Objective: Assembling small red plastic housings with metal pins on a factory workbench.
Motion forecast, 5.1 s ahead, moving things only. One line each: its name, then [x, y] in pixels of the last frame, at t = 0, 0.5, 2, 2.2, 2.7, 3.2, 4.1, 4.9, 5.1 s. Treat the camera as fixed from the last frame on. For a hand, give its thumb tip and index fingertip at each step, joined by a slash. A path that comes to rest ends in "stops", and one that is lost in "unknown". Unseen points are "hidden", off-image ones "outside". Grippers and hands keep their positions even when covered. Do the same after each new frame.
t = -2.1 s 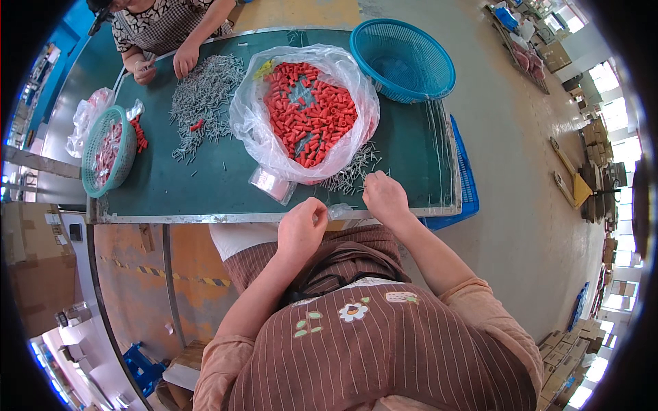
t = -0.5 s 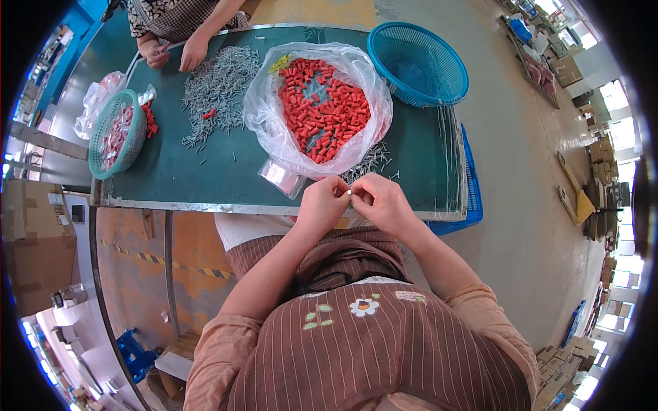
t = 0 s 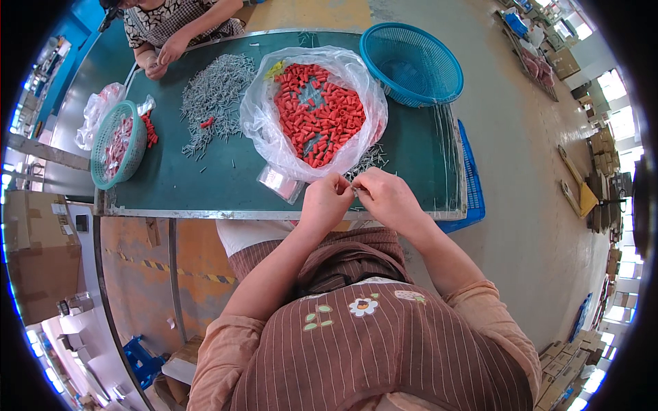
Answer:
small clear zip bag: [354, 191] [358, 184] [356, 188] [350, 188] [333, 195] [305, 193] [327, 178] [351, 179] [353, 179]
left hand: [352, 191]/[345, 190] [351, 184]/[345, 186] [350, 187]/[342, 188] [345, 189]/[339, 192] [319, 201]/[317, 203] [296, 199]/[295, 201] [323, 178]/[321, 179] [347, 172]/[340, 176] [349, 172]/[345, 177]
right hand: [362, 192]/[360, 187] [372, 182]/[370, 176] [364, 193]/[364, 183] [361, 196]/[360, 189] [313, 145]/[313, 137] [314, 142]/[315, 136] [332, 179]/[328, 169] [359, 179]/[359, 170] [363, 183]/[363, 176]

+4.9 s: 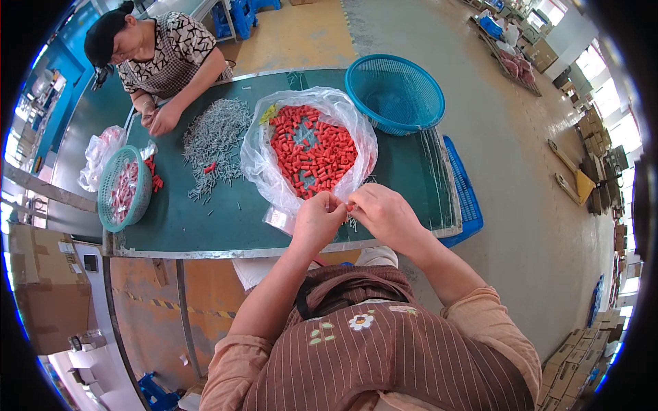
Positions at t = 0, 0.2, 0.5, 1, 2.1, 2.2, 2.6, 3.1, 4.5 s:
small clear zip bag: [350, 213] [351, 213] [356, 219] [364, 230] [364, 217] [364, 217] [367, 216] [364, 215] [361, 214]
few red plastic housings: [350, 208] [352, 213] [357, 221] [363, 234] [364, 220] [365, 220] [368, 219] [365, 218] [360, 216]
left hand: [345, 206]/[340, 211] [347, 207]/[344, 211] [357, 212]/[355, 215] [363, 225]/[362, 226] [355, 216]/[354, 216] [355, 216]/[352, 215] [355, 215]/[352, 213] [359, 214]/[358, 214] [353, 212]/[352, 211]
right hand: [357, 212]/[356, 204] [361, 215]/[360, 209] [368, 221]/[366, 218] [374, 228]/[374, 222] [377, 215]/[374, 205] [377, 215]/[375, 206] [379, 216]/[378, 203] [373, 215]/[374, 201] [371, 212]/[372, 199]

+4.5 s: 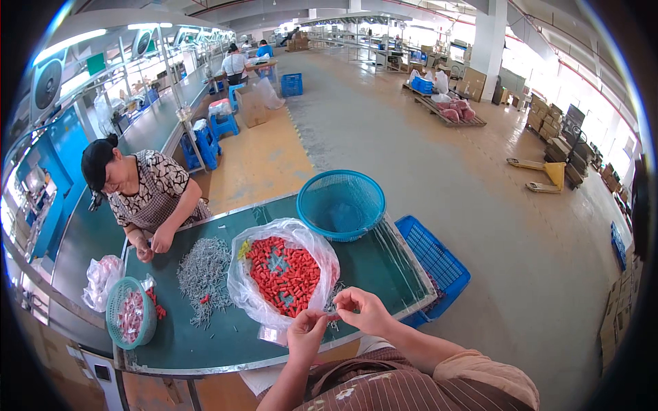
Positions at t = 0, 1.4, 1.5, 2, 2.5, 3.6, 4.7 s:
small clear zip bag: [332, 316] [379, 286] [419, 254] hidden hidden hidden hidden
few red plastic housings: [332, 319] [379, 288] [419, 254] hidden hidden hidden hidden
left hand: [326, 317]/[325, 316] [323, 316]/[328, 311] [320, 317]/[328, 306] [332, 322]/[326, 303] [319, 321]/[322, 319] [343, 334]/[336, 337] [335, 340]/[333, 341]
right hand: [340, 313]/[337, 302] [393, 275]/[394, 268] [427, 252]/[427, 245] [337, 323]/[333, 316] [338, 317]/[336, 314] [343, 329]/[343, 326] [351, 296]/[357, 291]

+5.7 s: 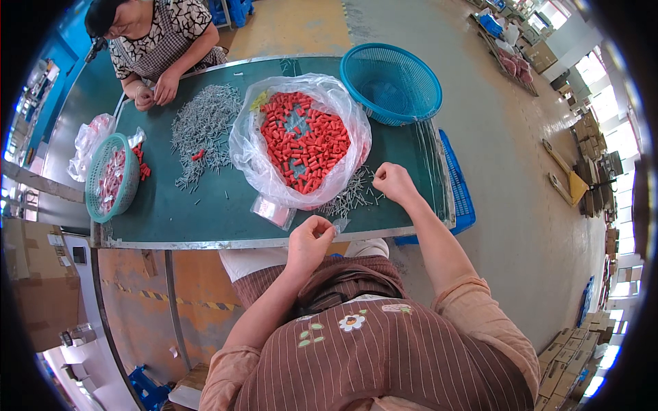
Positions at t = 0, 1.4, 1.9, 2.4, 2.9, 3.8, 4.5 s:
small clear zip bag: [340, 225] [339, 228] [338, 227] [339, 227] [346, 214] [352, 217] [343, 215]
left hand: [332, 230]/[330, 230] [331, 232]/[328, 231] [331, 231]/[327, 231] [332, 231]/[328, 231] [348, 218]/[342, 218] [346, 217]/[343, 219] [335, 213]/[334, 217]
right hand: [378, 182]/[380, 181] [391, 195]/[392, 194] [380, 192]/[379, 191] [383, 193]/[382, 191] [351, 222]/[352, 217] [363, 224]/[361, 212] [374, 222]/[374, 220]

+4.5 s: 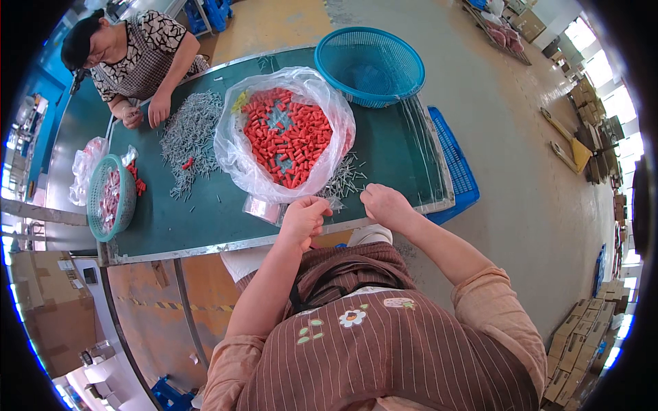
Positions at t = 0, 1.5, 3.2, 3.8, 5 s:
small clear zip bag: [335, 204] [319, 217] [323, 195] [331, 201] [338, 212]
few red plastic housings: hidden hidden [328, 175] [330, 201] hidden
left hand: [327, 203]/[326, 207] [315, 216]/[314, 220] [312, 201]/[312, 206] [325, 201]/[324, 204] [334, 205]/[336, 211]
right hand: [370, 208]/[370, 206] [291, 178]/[292, 175] [325, 179]/[323, 177] [349, 195]/[343, 181] [350, 216]/[345, 211]

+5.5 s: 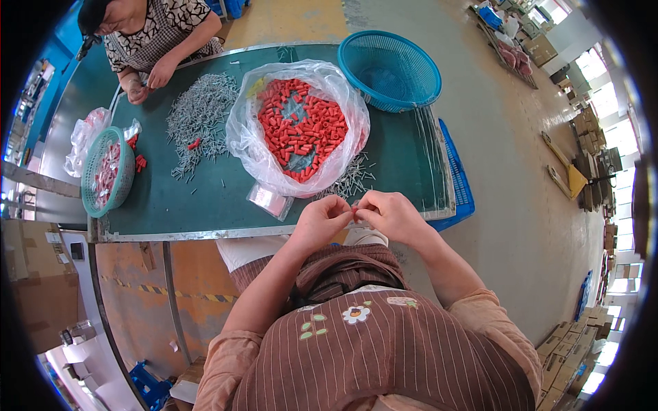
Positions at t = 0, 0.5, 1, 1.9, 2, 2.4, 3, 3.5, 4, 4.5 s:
small clear zip bag: [355, 215] [356, 213] [353, 205] [354, 211] [355, 209] [354, 209] [356, 211] [358, 217] [356, 216] [490, 169]
few red plastic housings: [356, 216] [356, 208] [354, 204] [355, 213] [355, 210] [353, 210] [355, 212] [357, 214] [352, 216] [493, 174]
left hand: [353, 213]/[349, 215] [352, 214]/[349, 215] [348, 210]/[345, 205] [346, 209]/[345, 210] [348, 208]/[347, 208] [346, 207]/[346, 206] [351, 209]/[350, 209] [350, 211]/[349, 210] [353, 209]/[352, 209] [318, 212]/[330, 188]
right hand: [364, 213]/[362, 211] [365, 218]/[364, 211] [359, 210]/[361, 205] [366, 208]/[365, 204] [365, 208]/[365, 204] [364, 208]/[365, 204] [365, 209]/[364, 204] [367, 212]/[366, 208] [367, 214]/[368, 208] [482, 171]/[484, 168]

